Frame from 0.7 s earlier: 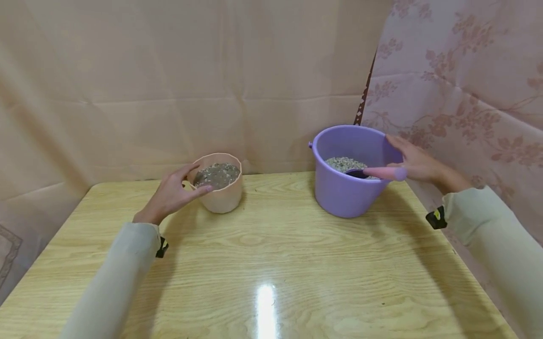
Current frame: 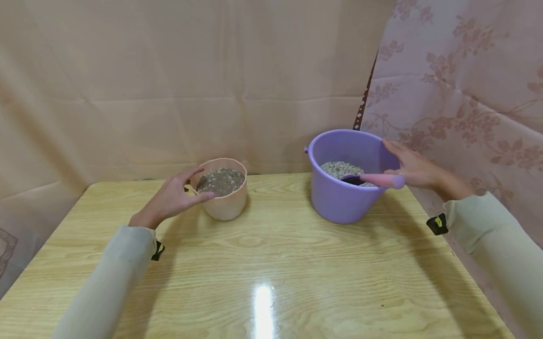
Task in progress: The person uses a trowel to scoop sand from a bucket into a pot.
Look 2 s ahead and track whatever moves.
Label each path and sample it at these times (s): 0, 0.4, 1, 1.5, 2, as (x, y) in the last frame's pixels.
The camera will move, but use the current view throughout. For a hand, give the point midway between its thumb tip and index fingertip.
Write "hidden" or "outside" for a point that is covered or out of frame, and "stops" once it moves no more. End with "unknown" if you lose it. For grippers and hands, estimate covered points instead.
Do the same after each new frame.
small peach plastic pot: (223, 190) (226, 194) (228, 200) (233, 206) (235, 209)
purple plastic bucket: (349, 178) (346, 180) (342, 184) (340, 187) (335, 192)
left hand: (210, 180) (213, 184) (215, 189) (219, 196) (221, 200)
right hand: (378, 155) (375, 156) (374, 161) (373, 164) (370, 168)

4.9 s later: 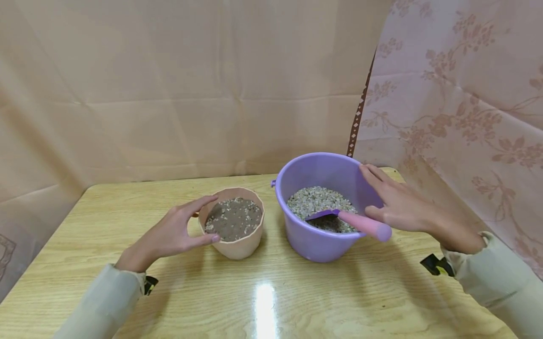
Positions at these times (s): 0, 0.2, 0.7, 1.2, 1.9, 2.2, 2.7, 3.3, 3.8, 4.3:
small peach plastic pot: (235, 225) (235, 226) (241, 248) stops
purple trowel with pink handle: (344, 216) (344, 216) (344, 216) (344, 216) (344, 216) (342, 215) (343, 209) (340, 200) stops
left hand: (220, 216) (220, 216) (227, 202) (250, 196) (289, 202) (291, 201) stops
right hand: (363, 184) (363, 184) (360, 182) (350, 177) (334, 216) (343, 224) (359, 220) (352, 204) (354, 196) (354, 199)

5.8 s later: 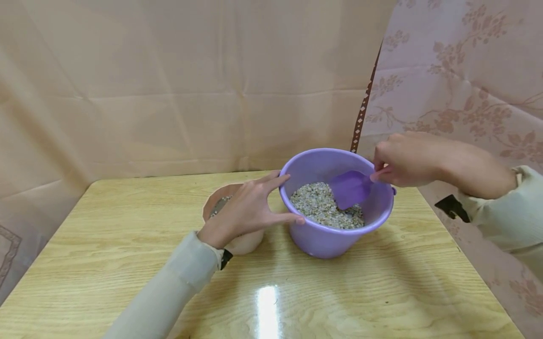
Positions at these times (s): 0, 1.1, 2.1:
purple trowel with pink handle: (359, 185) (355, 192) (350, 194)
right hand: (374, 181) (368, 186) (365, 192)

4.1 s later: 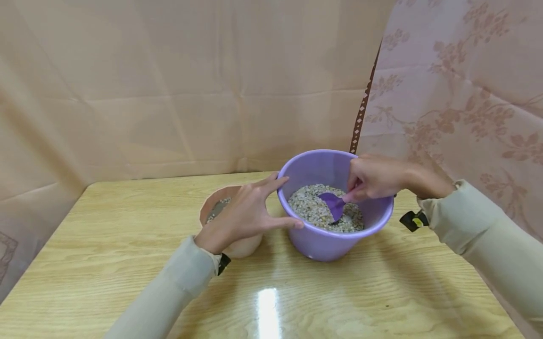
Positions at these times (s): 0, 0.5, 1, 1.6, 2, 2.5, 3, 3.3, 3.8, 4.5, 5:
purple trowel with pink handle: (338, 203) (334, 205) (333, 205) (334, 206) (333, 205) (333, 206) (332, 203) (331, 202) (331, 198) (334, 195) (335, 192)
right hand: (349, 204) (344, 204) (341, 205) (343, 206) (342, 205) (343, 205) (343, 201) (343, 200) (346, 194) (349, 192) (353, 189)

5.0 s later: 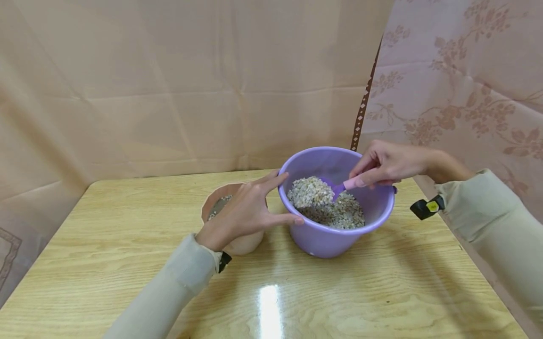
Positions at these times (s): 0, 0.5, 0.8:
right hand: (354, 186) (357, 183) (363, 180)

